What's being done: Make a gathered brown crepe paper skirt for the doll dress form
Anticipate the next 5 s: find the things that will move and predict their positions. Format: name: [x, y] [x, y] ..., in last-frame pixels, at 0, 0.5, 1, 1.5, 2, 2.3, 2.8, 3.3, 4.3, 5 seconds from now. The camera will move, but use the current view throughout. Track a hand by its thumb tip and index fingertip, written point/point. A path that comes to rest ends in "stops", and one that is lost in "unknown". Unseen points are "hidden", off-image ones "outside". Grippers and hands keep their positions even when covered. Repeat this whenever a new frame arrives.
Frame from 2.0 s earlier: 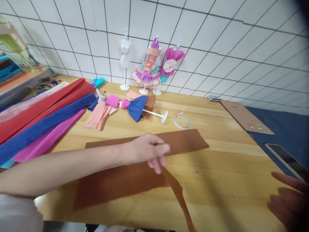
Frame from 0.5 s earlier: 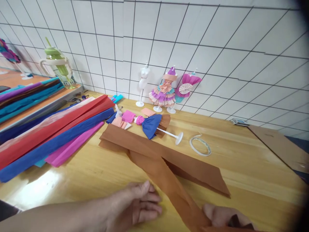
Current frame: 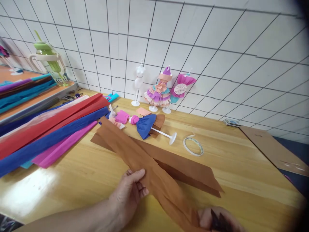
large brown crepe paper sheet: [147, 164] [143, 171] [138, 163] [138, 168] [138, 170] [139, 170] [138, 170] [135, 168] [133, 169] [133, 171]
blue thread snips: hidden hidden [161, 176] [160, 175] [158, 173] [159, 173] [158, 172] [151, 170] [151, 173] [152, 173]
left hand: [145, 170]/[144, 169] [145, 178]/[146, 180] [146, 179]/[151, 180] [148, 183]/[152, 184] [148, 184]/[153, 185] [148, 184]/[153, 191] [148, 184]/[153, 188] [147, 184]/[152, 196] [145, 187]/[151, 203] [143, 189]/[152, 204]

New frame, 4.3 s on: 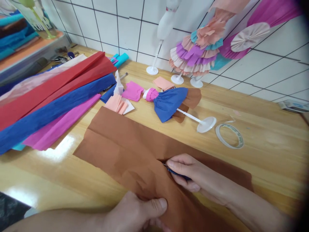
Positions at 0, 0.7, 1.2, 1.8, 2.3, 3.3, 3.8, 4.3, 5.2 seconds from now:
large brown crepe paper sheet: [150, 164] [148, 165] [146, 162] [144, 162] [142, 163] [135, 167] [134, 169] [146, 177] [162, 197]
blue thread snips: [175, 172] [177, 171] [176, 171] [165, 167] [160, 166] [155, 170] [173, 177] outside hidden
left hand: [172, 201]/[176, 216] [169, 202]/[175, 210] [170, 204]/[176, 204] [168, 206]/[176, 210] [168, 205]/[174, 217] [122, 185]/[115, 195] [114, 197]/[108, 204] [114, 215]/[131, 216] [173, 199]/[175, 187]
right hand: [163, 161]/[180, 178] [165, 160]/[171, 174] [164, 158]/[170, 172] [154, 158]/[171, 174] [150, 159]/[170, 170] [144, 162]/[161, 171] [163, 166]/[165, 180] [259, 231]/outside unknown

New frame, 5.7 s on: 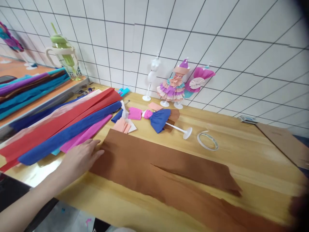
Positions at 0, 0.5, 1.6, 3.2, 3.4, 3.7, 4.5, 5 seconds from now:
large brown crepe paper sheet: [154, 169] [157, 170] [155, 158] [151, 157] [153, 155] [149, 154] [157, 149] [156, 149]
blue thread snips: hidden hidden [152, 183] [152, 215] [153, 215] [154, 215] [171, 201] [172, 196]
left hand: [103, 147]/[101, 141] [136, 183]/[136, 191] [149, 179]/[152, 178] [107, 147]/[124, 147] [127, 187]/[147, 167] [128, 195]/[144, 180] [154, 177]/[149, 178] [158, 190]/[151, 180]

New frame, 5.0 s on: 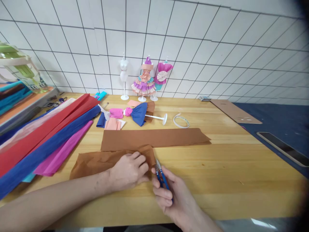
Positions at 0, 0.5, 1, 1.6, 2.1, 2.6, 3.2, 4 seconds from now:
blue thread snips: [161, 175] [163, 173] [167, 174] [163, 170] [163, 169] [161, 164] [163, 160] [161, 160]
left hand: [150, 175]/[142, 171] [145, 171]/[141, 173] [144, 168]/[143, 171] [148, 167]/[144, 167] [143, 161]/[143, 166] stops
right hand: [156, 165]/[154, 170] [156, 163]/[159, 171] [162, 167]/[162, 175] [158, 167]/[160, 174] [161, 164]/[160, 172] [155, 160]/[155, 164] [161, 156]/[161, 162] [156, 158]/[156, 162]

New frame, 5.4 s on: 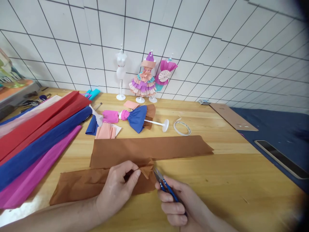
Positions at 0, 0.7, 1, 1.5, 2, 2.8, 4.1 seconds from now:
blue thread snips: [165, 185] [169, 182] [166, 183] [165, 178] [164, 175] [168, 179] [161, 168]
left hand: [138, 171]/[138, 179] [139, 172]/[137, 180] [139, 173]/[138, 180] [139, 176]/[140, 181] [139, 176]/[141, 181] [140, 176]/[140, 182] [141, 177]/[143, 184]
right hand: [159, 176]/[158, 186] [161, 174]/[163, 182] [162, 177]/[161, 186] [160, 170]/[158, 179] [157, 168]/[157, 177] [162, 172]/[162, 182] [155, 161]/[156, 171]

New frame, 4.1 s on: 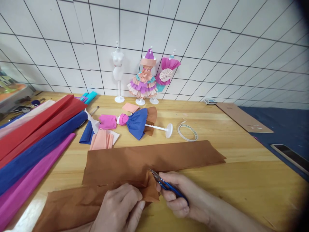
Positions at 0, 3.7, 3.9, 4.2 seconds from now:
large brown crepe paper sheet: [142, 161] hidden outside outside
short brown crepe paper strip: hidden hidden [120, 230] [125, 196]
blue thread snips: [165, 184] hidden [166, 188] [163, 149]

